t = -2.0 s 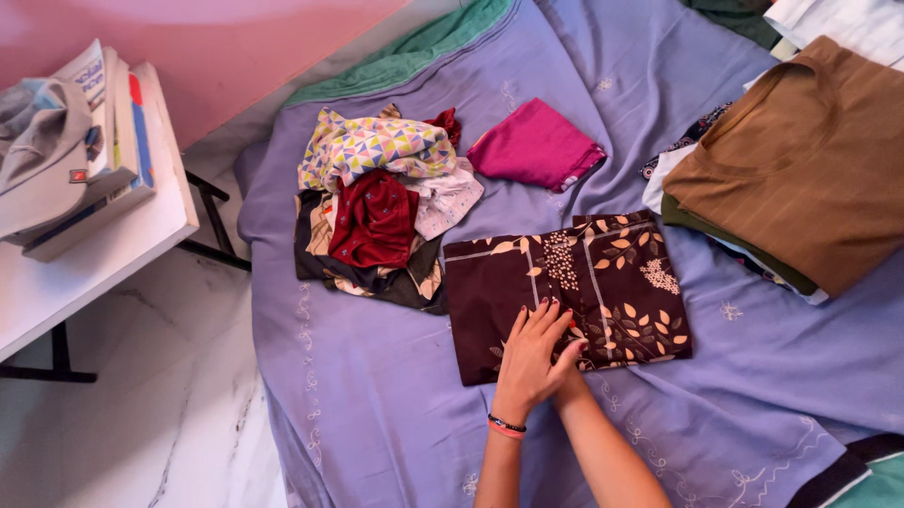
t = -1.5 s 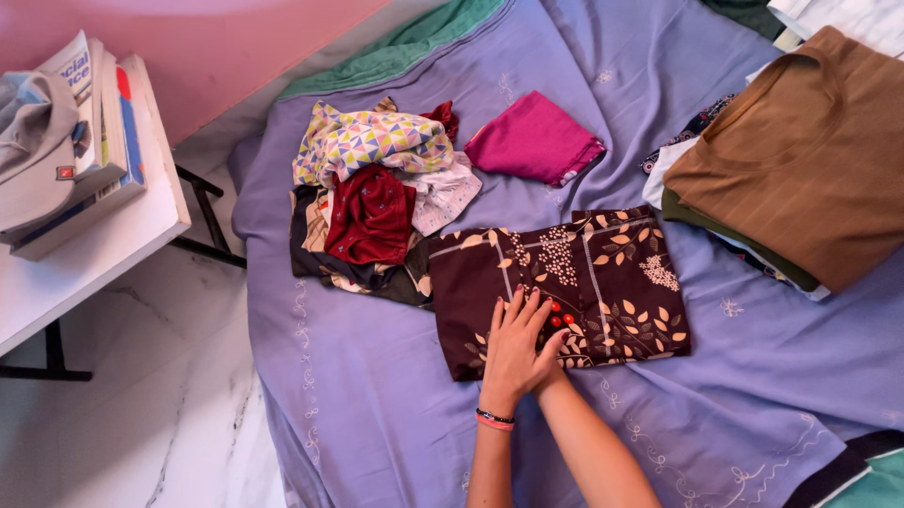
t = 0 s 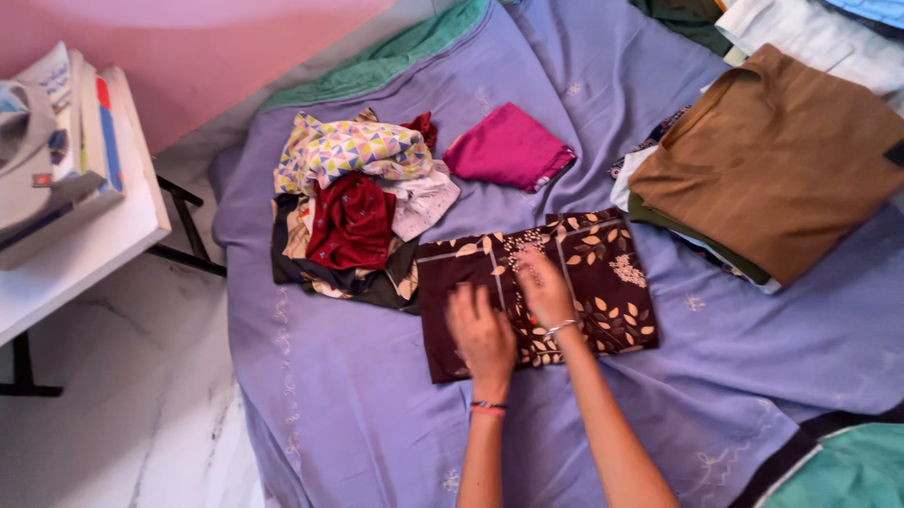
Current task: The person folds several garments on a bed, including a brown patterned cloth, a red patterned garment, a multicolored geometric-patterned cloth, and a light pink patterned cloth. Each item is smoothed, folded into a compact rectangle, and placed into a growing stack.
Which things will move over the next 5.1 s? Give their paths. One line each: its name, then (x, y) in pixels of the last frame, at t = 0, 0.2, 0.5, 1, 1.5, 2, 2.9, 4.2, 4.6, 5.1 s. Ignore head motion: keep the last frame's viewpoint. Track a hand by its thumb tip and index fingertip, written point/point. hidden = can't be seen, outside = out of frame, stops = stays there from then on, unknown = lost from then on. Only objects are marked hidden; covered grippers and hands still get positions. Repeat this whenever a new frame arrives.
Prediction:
dark brown leaf-patterned cloth: (537, 294) (536, 296) (529, 299) (529, 301) (534, 302) (530, 303) (528, 305) (556, 301) (571, 293) (570, 292)
left hand: (498, 312)/(479, 289) (552, 289)/(533, 277) (568, 272)/(546, 266) (565, 285)/(543, 261) (555, 276)/(536, 238) (573, 269)/(557, 239) (573, 310)/(554, 273) (501, 289)/(472, 244) (622, 285)/(598, 242) (624, 301)/(616, 256)
right hand: (523, 269)/(521, 252) (587, 266)/(577, 256) (627, 281)/(615, 273) (597, 293)/(601, 275) (599, 268)/(607, 233) (578, 259)/(591, 225) (581, 309)/(593, 274) (587, 280)/(554, 264) (623, 261)/(606, 262) (606, 264)/(608, 261)

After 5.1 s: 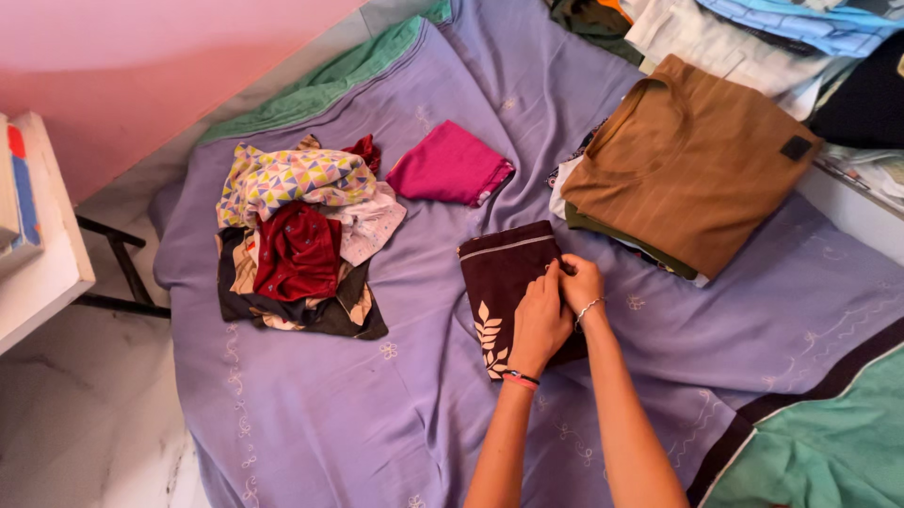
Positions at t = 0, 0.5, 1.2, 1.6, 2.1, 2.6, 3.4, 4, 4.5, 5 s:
dark brown leaf-patterned cloth: (517, 296) (526, 299) (524, 298) (526, 303) (526, 303) (528, 298) (523, 303) (560, 261) (687, 152) (701, 146)
left hand: (565, 302)/(554, 259) (522, 266)/(504, 238) (520, 266)/(501, 237) (522, 300)/(506, 267) (520, 301)/(491, 275) (523, 319)/(497, 291) (491, 316)/(468, 313) (515, 277)/(517, 271) (640, 203)/(586, 178) (658, 169)/(638, 126)
right hand: (552, 265)/(553, 262) (529, 261)/(535, 227) (528, 264)/(533, 228) (527, 296)/(528, 260) (527, 301)/(530, 264) (529, 318)/(538, 279) (564, 299)/(581, 291) (612, 229)/(618, 223) (675, 123)/(680, 82) (664, 140)/(688, 99)

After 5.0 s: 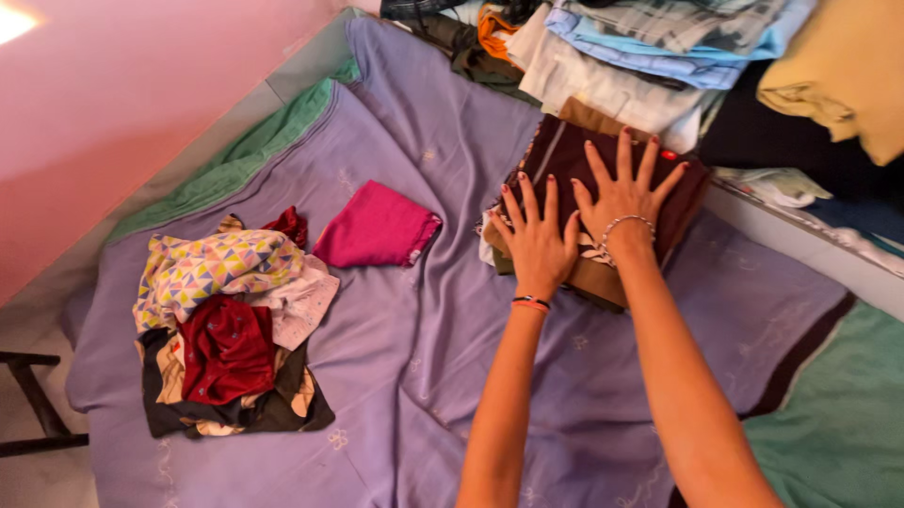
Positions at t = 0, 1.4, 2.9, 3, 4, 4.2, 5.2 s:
red patterned shorts: (226, 349) (222, 344) (385, 321) (404, 321) (393, 311) (395, 310) (449, 345)
multicolored geometric-patterned cloth: (215, 268) (215, 268) (268, 304) (279, 304) (132, 306) (157, 334) (134, 380)
left hand: (576, 215)/(550, 177) (274, 353)/(239, 352) (328, 318)/(339, 315) (358, 317)/(366, 321) (174, 304)/(175, 323) (192, 308)/(190, 328) (391, 318)/(384, 310)
right hand: (577, 184)/(591, 145) (300, 332)/(274, 313) (424, 252)/(418, 247) (441, 258)/(437, 254) (411, 331)/(407, 302) (414, 329)/(408, 302) (454, 366)/(428, 338)

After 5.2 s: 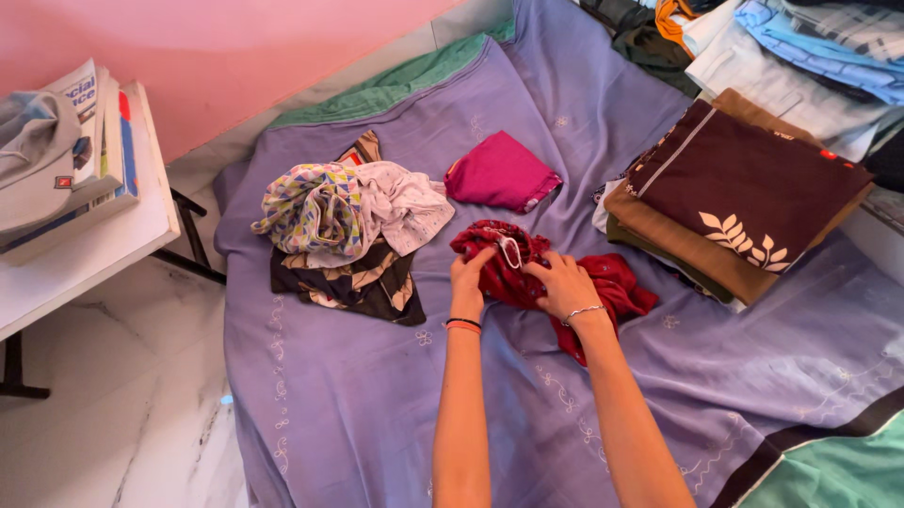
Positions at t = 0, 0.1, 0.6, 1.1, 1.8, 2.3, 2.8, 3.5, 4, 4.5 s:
red patterned shorts: (544, 279) (541, 281) (547, 238) (515, 226) (523, 304) (506, 291) (515, 279) (510, 157) (517, 326) (522, 317)
left hand: (489, 250)/(483, 243) (478, 251)/(474, 243) (464, 209)/(460, 197) (471, 291)/(448, 288) (484, 429)/(476, 426) (531, 408)/(526, 386) (471, 355)/(468, 353) (375, 256)/(384, 238) (473, 423)/(483, 408) (409, 301)/(382, 311)
right hand: (542, 301)/(526, 269) (553, 284)/(547, 266) (617, 176)/(614, 161) (658, 258)/(654, 249) (654, 390)/(653, 375) (641, 356)/(642, 342) (640, 289)/(640, 290) (661, 139)/(641, 121) (628, 409)/(626, 395) (467, 453)/(471, 410)

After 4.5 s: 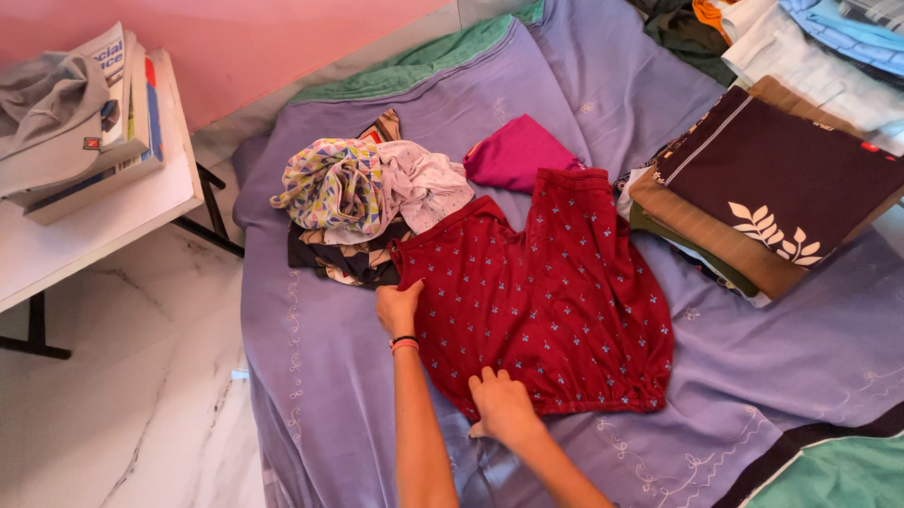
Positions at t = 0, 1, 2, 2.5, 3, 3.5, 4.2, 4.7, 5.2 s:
red patterned shorts: (534, 303) (574, 284) (575, 283) (571, 283) (563, 286) (568, 285) (587, 261) (554, 160) (554, 316)
left hand: (421, 282)/(393, 290) (611, 190)/(596, 164) (536, 184)/(541, 174) (530, 183)/(530, 190) (501, 195)/(483, 185) (549, 328)/(536, 344) (513, 264)/(516, 238) (461, 123)/(470, 100) (591, 391)/(575, 367)
right hand: (474, 433)/(479, 392) (601, 356)/(605, 353) (622, 375)/(631, 380) (621, 311)/(641, 303) (619, 316)/(635, 309) (610, 366)/(612, 356) (654, 243)/(648, 229) (618, 93)/(615, 64) (653, 352)/(643, 334)

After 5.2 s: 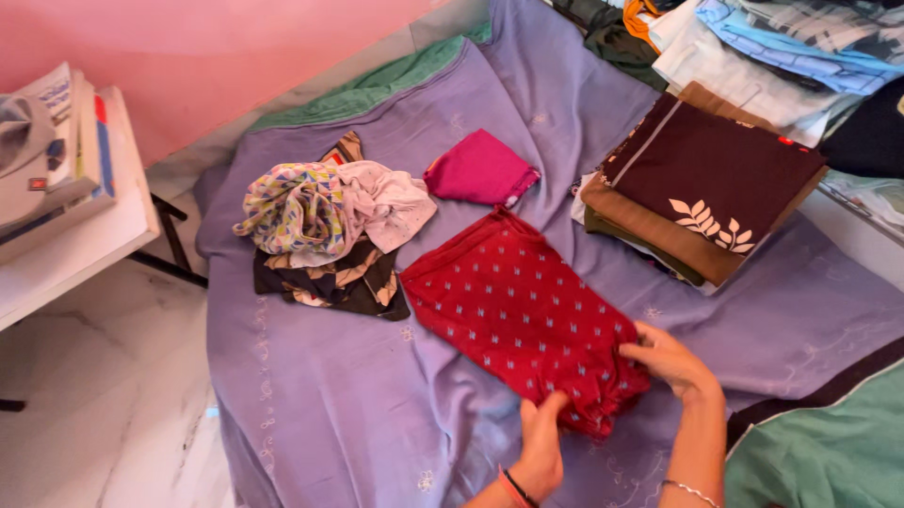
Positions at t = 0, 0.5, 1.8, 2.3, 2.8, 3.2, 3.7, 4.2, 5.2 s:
red patterned shorts: (523, 322) (522, 319) (547, 322) (546, 316) (542, 315) (541, 319) (521, 276) (498, 273) (497, 260)
left hand: (561, 392)/(546, 371) (627, 457)/(623, 467) (516, 257)/(496, 243) (524, 266)/(492, 241) (548, 412)/(581, 384) (585, 440)/(595, 403) (499, 299)/(509, 286) (451, 248)/(452, 241) (484, 254)/(467, 227)
right hand: (618, 350)/(608, 333) (614, 363)/(620, 365) (562, 418)/(577, 401) (565, 420)/(578, 399) (616, 358)/(641, 364) (624, 372)/(635, 380) (578, 253)/(589, 274) (506, 231)/(513, 234) (489, 253)/(484, 220)

